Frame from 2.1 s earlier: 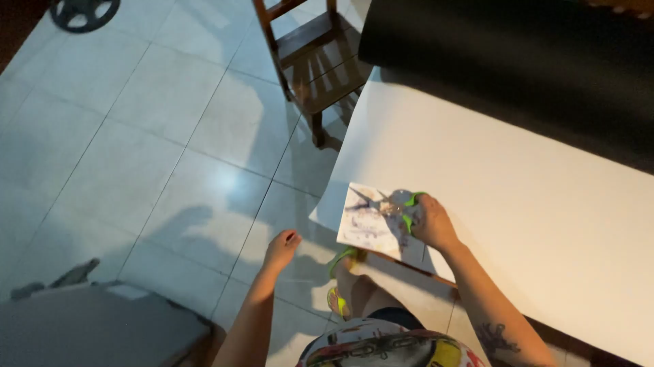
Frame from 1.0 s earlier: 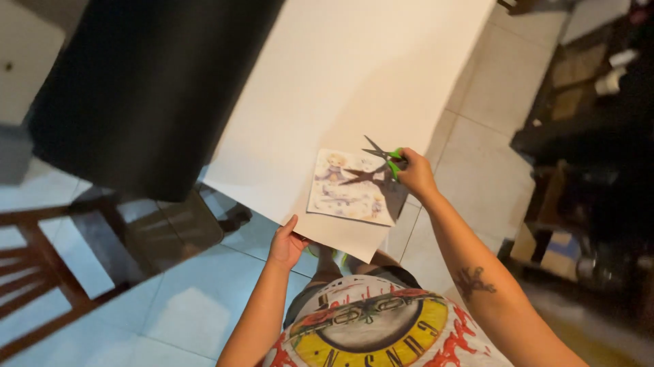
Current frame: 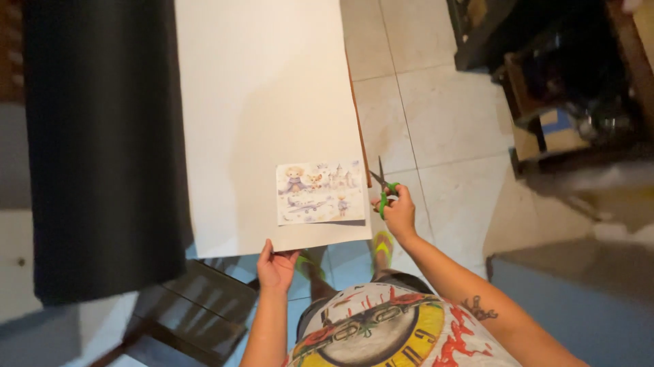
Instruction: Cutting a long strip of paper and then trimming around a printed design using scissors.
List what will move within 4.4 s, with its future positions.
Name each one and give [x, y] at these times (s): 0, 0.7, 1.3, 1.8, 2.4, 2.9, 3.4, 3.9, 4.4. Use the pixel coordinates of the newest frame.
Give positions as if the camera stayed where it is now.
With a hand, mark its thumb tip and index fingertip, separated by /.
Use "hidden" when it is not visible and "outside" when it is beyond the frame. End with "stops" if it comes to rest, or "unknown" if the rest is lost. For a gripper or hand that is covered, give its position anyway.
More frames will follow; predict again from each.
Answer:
green-handled scissors: [385, 189] [376, 205] [377, 196] [302, 284] [278, 262] [273, 262] [270, 256] [270, 252] [269, 245]
left hand: [267, 237]/[276, 233] [268, 232]/[272, 236] [266, 221]/[272, 224] [265, 226]/[266, 232] stops
right hand: [370, 199]/[386, 190] [356, 211]/[377, 211] [357, 205]/[380, 202] [285, 291]/[301, 301] [264, 264]/[271, 281] [268, 268]/[267, 286] [268, 262]/[264, 282] [267, 259]/[264, 277] [268, 256]/[267, 274]

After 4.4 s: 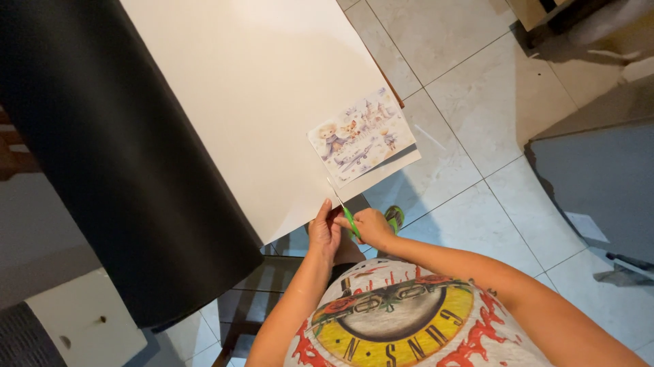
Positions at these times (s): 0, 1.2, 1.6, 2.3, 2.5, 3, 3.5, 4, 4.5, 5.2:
green-handled scissors: [345, 211] [336, 196] [335, 195] [328, 186] [327, 184] [323, 178] [320, 173] [317, 168] [315, 163] [331, 145]
left hand: [330, 199]/[328, 203] [334, 201]/[333, 206] [333, 201]/[332, 204] [336, 204]/[332, 207] [336, 202]/[333, 204] [335, 201]/[333, 201] [337, 202]/[335, 201] [335, 200]/[336, 200] [334, 199]/[335, 199] [339, 149]/[333, 142]
right hand: [349, 222]/[357, 239] [331, 205]/[341, 223] [329, 201]/[344, 221] [311, 191]/[335, 213] [311, 191]/[335, 209] [306, 183]/[331, 205] [302, 179]/[327, 199] [298, 174]/[324, 196] [297, 170]/[322, 190] [322, 181]/[329, 189]

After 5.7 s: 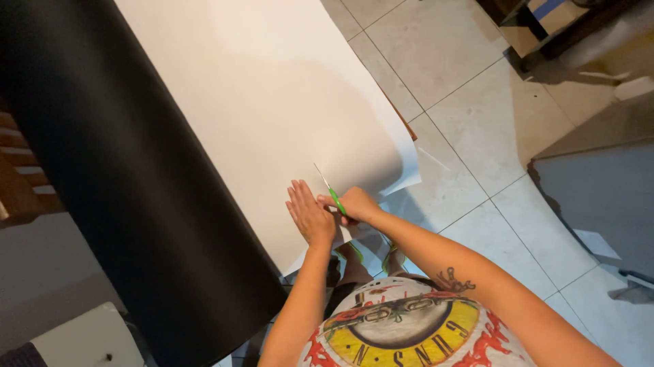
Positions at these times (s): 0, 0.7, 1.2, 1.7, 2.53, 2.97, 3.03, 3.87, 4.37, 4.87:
green-handled scissors: [332, 194] [327, 190] [323, 186] [320, 180] [423, 254] [434, 283] [436, 276] [448, 292] [441, 285] [435, 278]
small printed cartoon sheet: [375, 169] [375, 169] [375, 169] [375, 169] [375, 169] [375, 169] [375, 169] [422, 173] [429, 174] [406, 173]
left hand: [318, 201]/[301, 182] [324, 206]/[302, 184] [328, 206]/[306, 185] [329, 210]/[309, 187] [377, 251]/[377, 235] [350, 225]/[348, 227] [349, 221]/[347, 228] [363, 226]/[353, 224] [388, 205]/[376, 195] [380, 212]/[380, 211]
right hand: [327, 206]/[339, 219] [322, 199]/[334, 218] [318, 193]/[328, 210] [313, 195]/[327, 206] [412, 255]/[425, 261] [426, 287]/[434, 284] [431, 282]/[439, 276] [448, 309]/[455, 286] unknown

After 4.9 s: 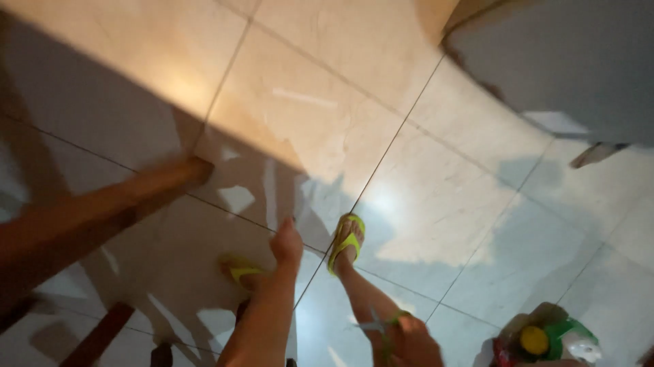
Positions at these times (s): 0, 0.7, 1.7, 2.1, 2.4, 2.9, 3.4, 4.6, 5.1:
green-handled scissors: [388, 326] [352, 328] outside hidden outside outside outside outside outside
small printed cartoon sheet: [285, 194] outside outside hidden hidden hidden hidden hidden hidden
left hand: [292, 225]/[293, 221] outside outside outside outside outside outside outside outside
right hand: [377, 344]/[390, 318] [318, 346]/[324, 313] outside unknown

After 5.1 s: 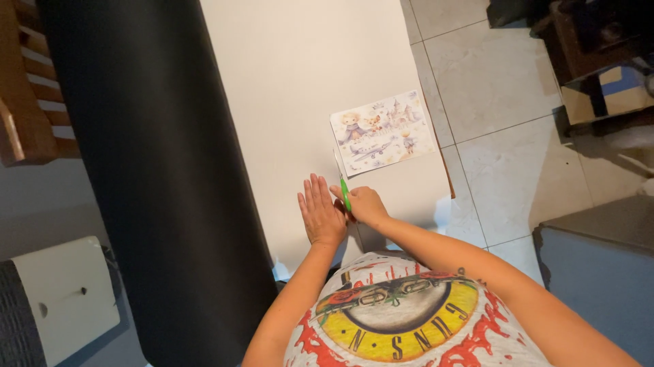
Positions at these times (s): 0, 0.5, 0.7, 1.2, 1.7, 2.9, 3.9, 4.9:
green-handled scissors: [343, 187] [342, 181] [342, 179] [340, 173] [338, 168] [333, 154] [330, 145] [327, 136]
left hand: [337, 202]/[321, 178] [336, 204]/[321, 178] [336, 203]/[321, 179] [338, 201]/[322, 179] [338, 200]/[322, 179] [338, 201]/[322, 179] [340, 200]/[322, 178] [330, 171]/[315, 149]
right hand: [338, 193]/[343, 213] [337, 188]/[341, 209] [331, 185]/[343, 210] [333, 179]/[338, 201] [330, 175]/[338, 198] [321, 154]/[335, 183] [318, 147]/[331, 172] [315, 139]/[327, 164]

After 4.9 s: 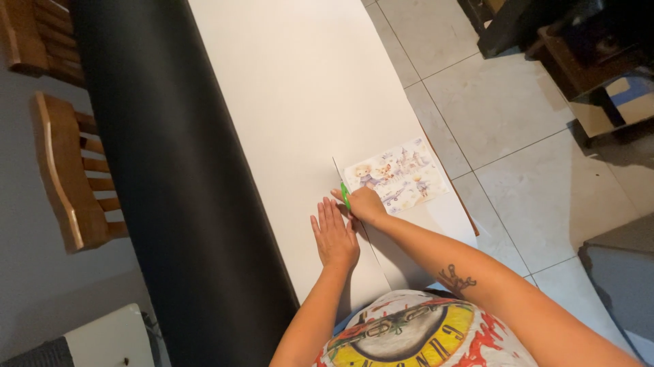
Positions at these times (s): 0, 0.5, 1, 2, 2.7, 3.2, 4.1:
green-handled scissors: [343, 190] [341, 183] [339, 179] [335, 167] [328, 154] [327, 150] [326, 144]
left hand: [350, 222]/[334, 202] [351, 222]/[334, 203] [352, 221]/[336, 202] [366, 227]/[356, 211] [363, 227]/[356, 208] stops
right hand: [333, 195]/[346, 216] [328, 187]/[345, 213] [327, 181]/[344, 206] [320, 172]/[338, 192] [315, 155]/[332, 183] [314, 151]/[329, 175] [315, 146]/[336, 165]

